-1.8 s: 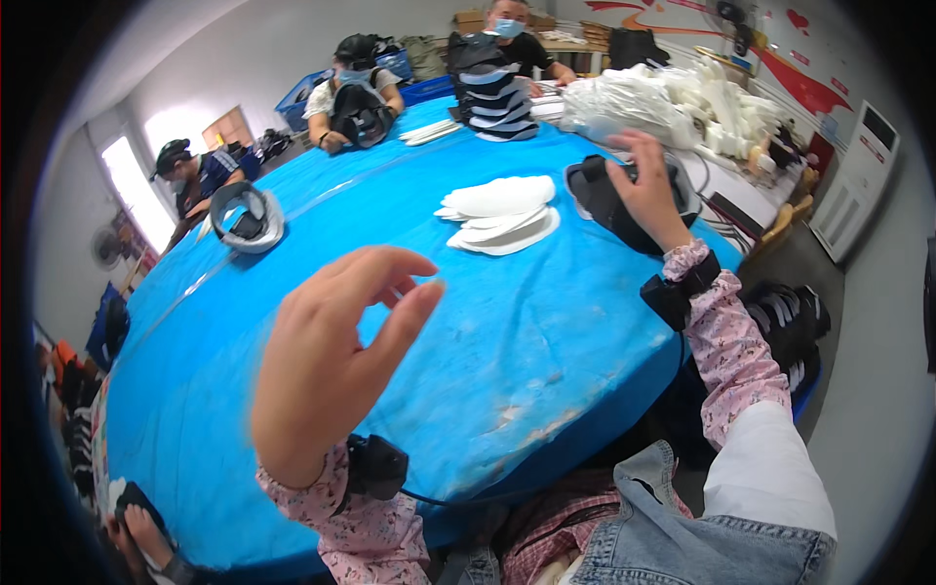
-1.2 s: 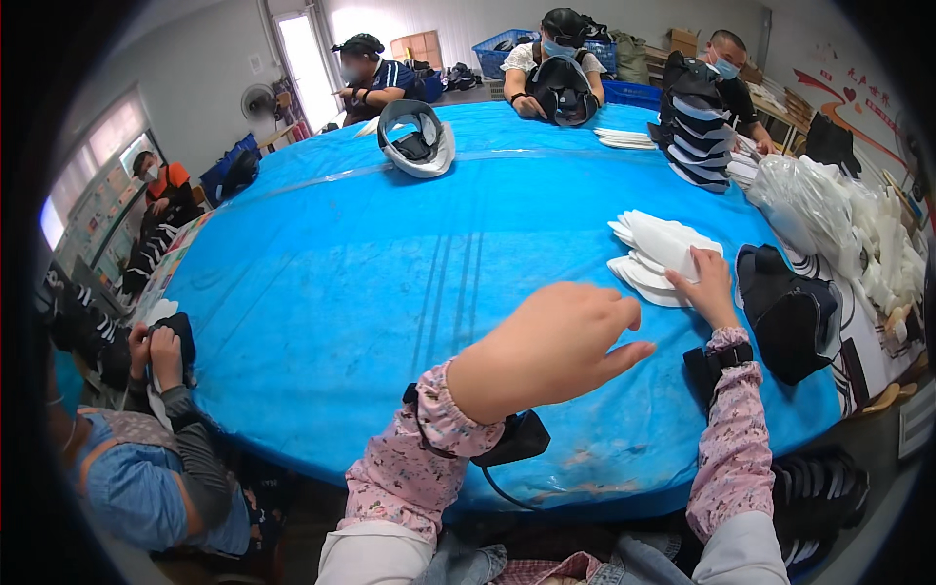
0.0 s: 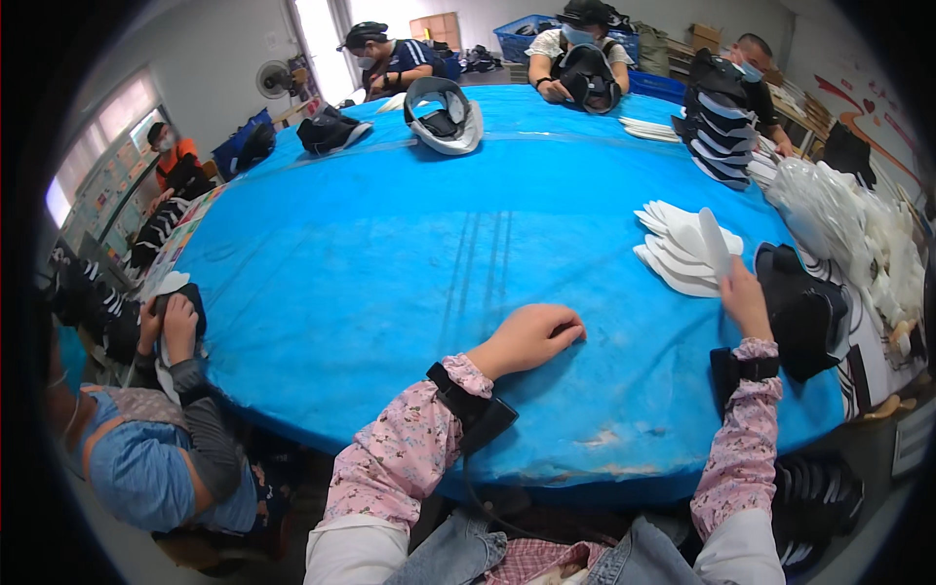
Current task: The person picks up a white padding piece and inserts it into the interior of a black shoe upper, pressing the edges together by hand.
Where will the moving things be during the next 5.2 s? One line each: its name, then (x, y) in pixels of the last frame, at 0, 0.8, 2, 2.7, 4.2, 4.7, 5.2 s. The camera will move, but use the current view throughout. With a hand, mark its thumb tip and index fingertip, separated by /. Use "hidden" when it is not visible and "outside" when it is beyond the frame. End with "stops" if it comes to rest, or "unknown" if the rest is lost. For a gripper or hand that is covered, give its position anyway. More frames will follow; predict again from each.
white padding piece: (715, 246) (489, 146) (464, 146) (461, 143) (456, 159) (468, 160) (456, 143)
left hand: (580, 333)/(580, 334) (594, 339)/(595, 337) (598, 342)/(607, 324) (597, 351)/(611, 329) (595, 341)/(596, 334) (606, 343)/(611, 334) (600, 349)/(596, 344)
right hand: (722, 274)/(726, 260) (526, 150)/(529, 149) (499, 160)/(502, 159) (493, 156)/(497, 154) (509, 160)/(520, 170) (507, 149)/(521, 152) (499, 152)/(483, 124)

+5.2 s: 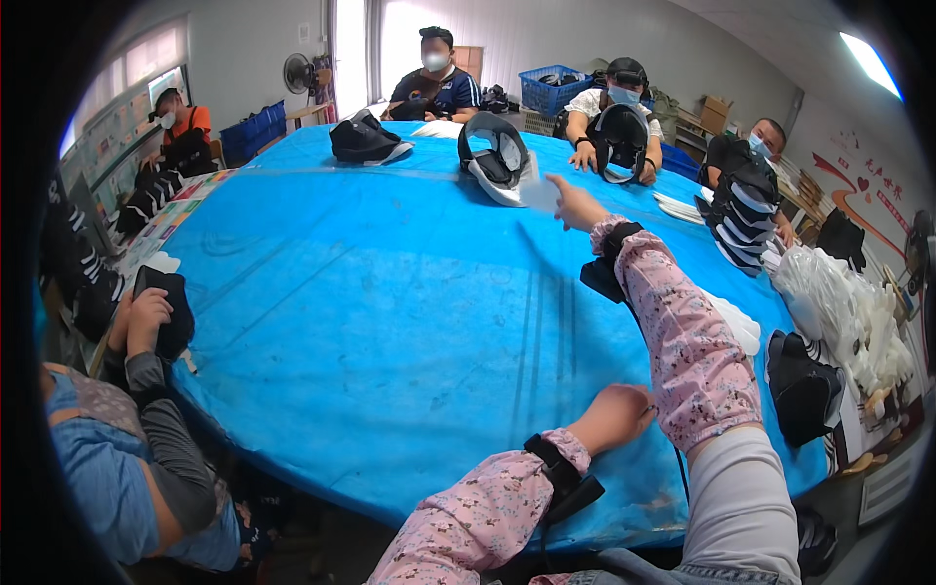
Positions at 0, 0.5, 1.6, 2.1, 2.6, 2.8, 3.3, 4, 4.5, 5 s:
white padding piece: (540, 196) (574, 187) (610, 323) (607, 332) (609, 323) (614, 327) (624, 324) (682, 334) (684, 338) (727, 356)
black shoe upper with gray lining: (497, 158) (497, 158) (497, 158) (497, 158) (497, 158) (497, 158) (497, 158) (497, 158) (459, 329) (626, 358)
left hand: (646, 415)/(642, 411) (662, 417)/(672, 399) (647, 415)/(649, 409) (646, 419)/(647, 412) (648, 418)/(649, 411) (648, 419)/(650, 411) (636, 400)/(636, 395) (626, 374)/(635, 346) (393, 294)/(396, 297) (582, 320)/(586, 279)
right hand: (559, 210)/(546, 178) (565, 191)/(576, 182) (632, 339)/(631, 314) (628, 344)/(627, 319) (629, 340)/(628, 316) (630, 343)/(629, 317) (632, 337)/(632, 312) (671, 346)/(674, 337) (660, 347)/(664, 343) (678, 342)/(678, 314)

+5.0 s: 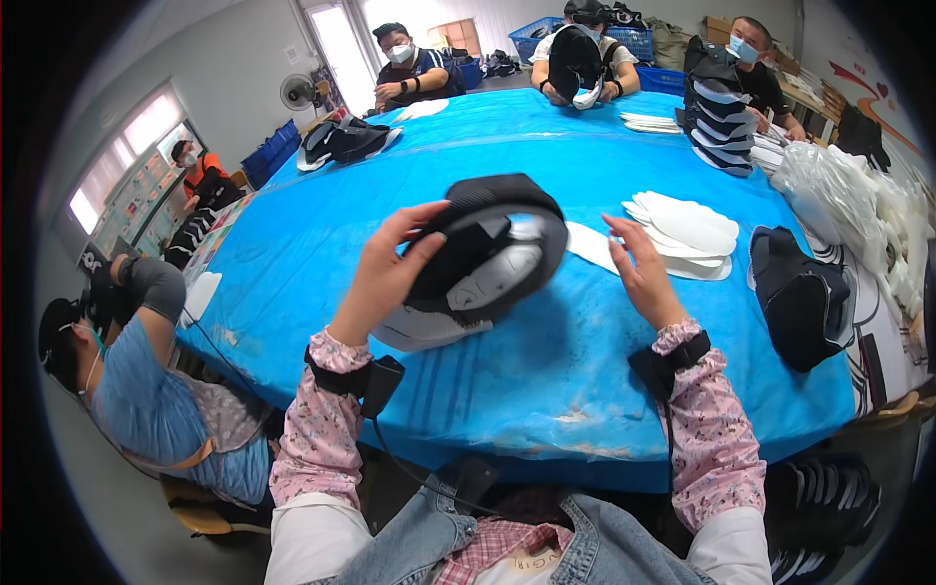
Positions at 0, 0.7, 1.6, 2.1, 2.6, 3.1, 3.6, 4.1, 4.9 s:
white padding piece: (591, 246) (591, 246) (591, 246) (591, 246) (591, 246) (591, 246) (618, 256) (618, 247) (637, 295)
black shoe upper with gray lining: (475, 260) (480, 277) (545, 186) (552, 186) (545, 189) (525, 184) (545, 181) (534, 195) (570, 193)
left hand: (439, 235)/(443, 201) (364, 275)/(359, 260) (496, 214)/(490, 193) (492, 206)/(490, 196) (492, 213)/(496, 214) (479, 209)/(483, 230) (495, 207)/(480, 196) (484, 218)/(462, 197) (515, 233)/(532, 209)
right hand: (614, 250)/(609, 219) (566, 281)/(563, 246) (580, 286)/(586, 272) (568, 505)/(512, 500) (568, 530)/(541, 510) (727, 333)/(676, 349) (606, 273)/(621, 246) (632, 257)/(631, 254) (660, 218)/(642, 189)

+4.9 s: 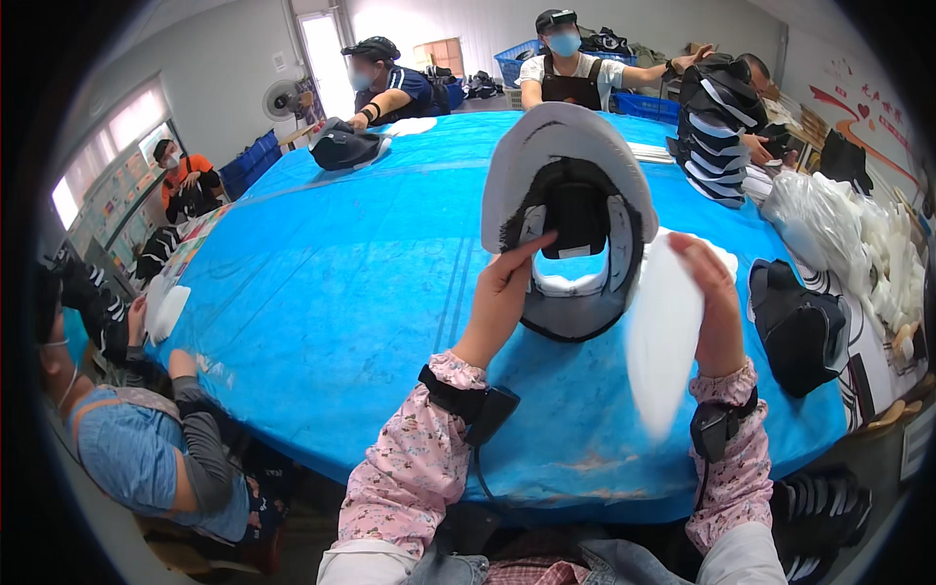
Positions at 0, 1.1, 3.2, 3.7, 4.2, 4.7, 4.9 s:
white padding piece: (663, 333) (603, 296) (611, 284) (609, 291) (597, 304) stops
black shoe upper with gray lining: (570, 222) (619, 226) (608, 228) (622, 231) (630, 246) stops
left hand: (528, 265)/(547, 240) (591, 314)/(587, 272) (557, 274)/(549, 229) (565, 283)/(553, 287) (566, 287)/(556, 279) stops
right hand: (691, 257)/(666, 226) (627, 286)/(625, 275) (631, 278)/(640, 301) (624, 280)/(633, 301) (606, 296)/(619, 316) (606, 296)/(617, 315) unknown

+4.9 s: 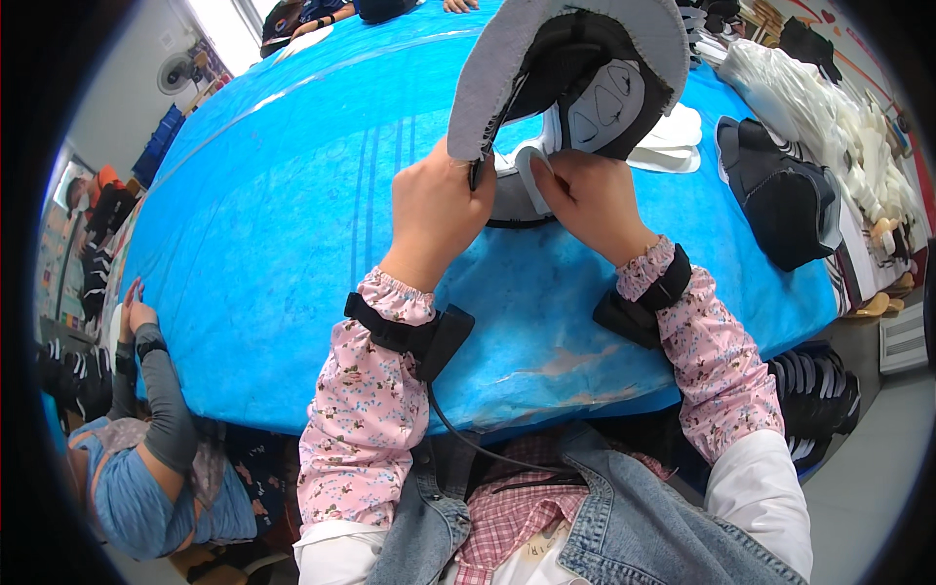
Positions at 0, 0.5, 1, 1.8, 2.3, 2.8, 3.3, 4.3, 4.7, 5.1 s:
white padding piece: (528, 174) (527, 175) (524, 175) (555, 134) (546, 141) (541, 143) (522, 150) (484, 167) (490, 165) (570, 171)
black shoe upper with gray lining: (567, 102) (566, 102) (567, 101) (585, 89) (583, 81) (544, 67) (580, 80) (522, 79) (559, 78) (579, 95)

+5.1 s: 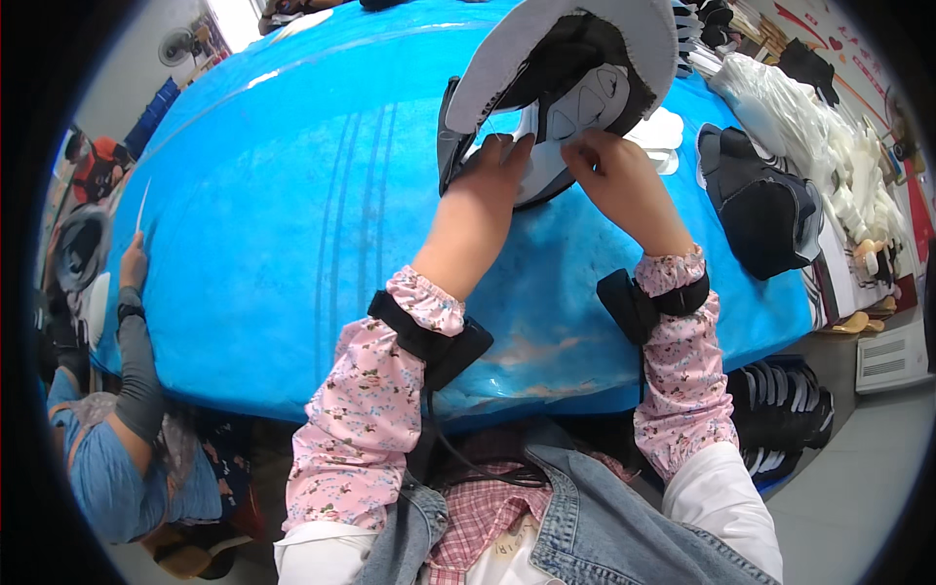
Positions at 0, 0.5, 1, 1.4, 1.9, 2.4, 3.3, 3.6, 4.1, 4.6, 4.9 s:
white padding piece: (544, 165) (538, 168) (537, 167) (544, 169) (542, 172) (538, 179) (532, 168) (501, 170) (477, 178) (479, 192) (477, 194)
black shoe upper with gray lining: (559, 91) (558, 103) (567, 120) (573, 125) (573, 128) (585, 130) (509, 80) (437, 94) (381, 123) (376, 159) (374, 168)
left hand: (504, 183)/(532, 139) (503, 187)/(524, 141) (502, 187)/(513, 145) (502, 184)/(525, 140) (506, 185)/(527, 138) (509, 186)/(522, 142) (503, 181)/(511, 132) (478, 180)/(468, 132) (451, 184)/(439, 156) (460, 185)/(448, 179) (451, 184)/(439, 180)
right hand: (561, 157)/(582, 162) (564, 157)/(579, 160) (563, 153)/(567, 153) (570, 154)/(575, 156) (568, 160)/(570, 160) (570, 167)/(584, 175) (534, 157)/(546, 140) (534, 155)/(521, 115) (523, 155)/(503, 111) (521, 172)/(493, 128) (519, 170)/(488, 131)

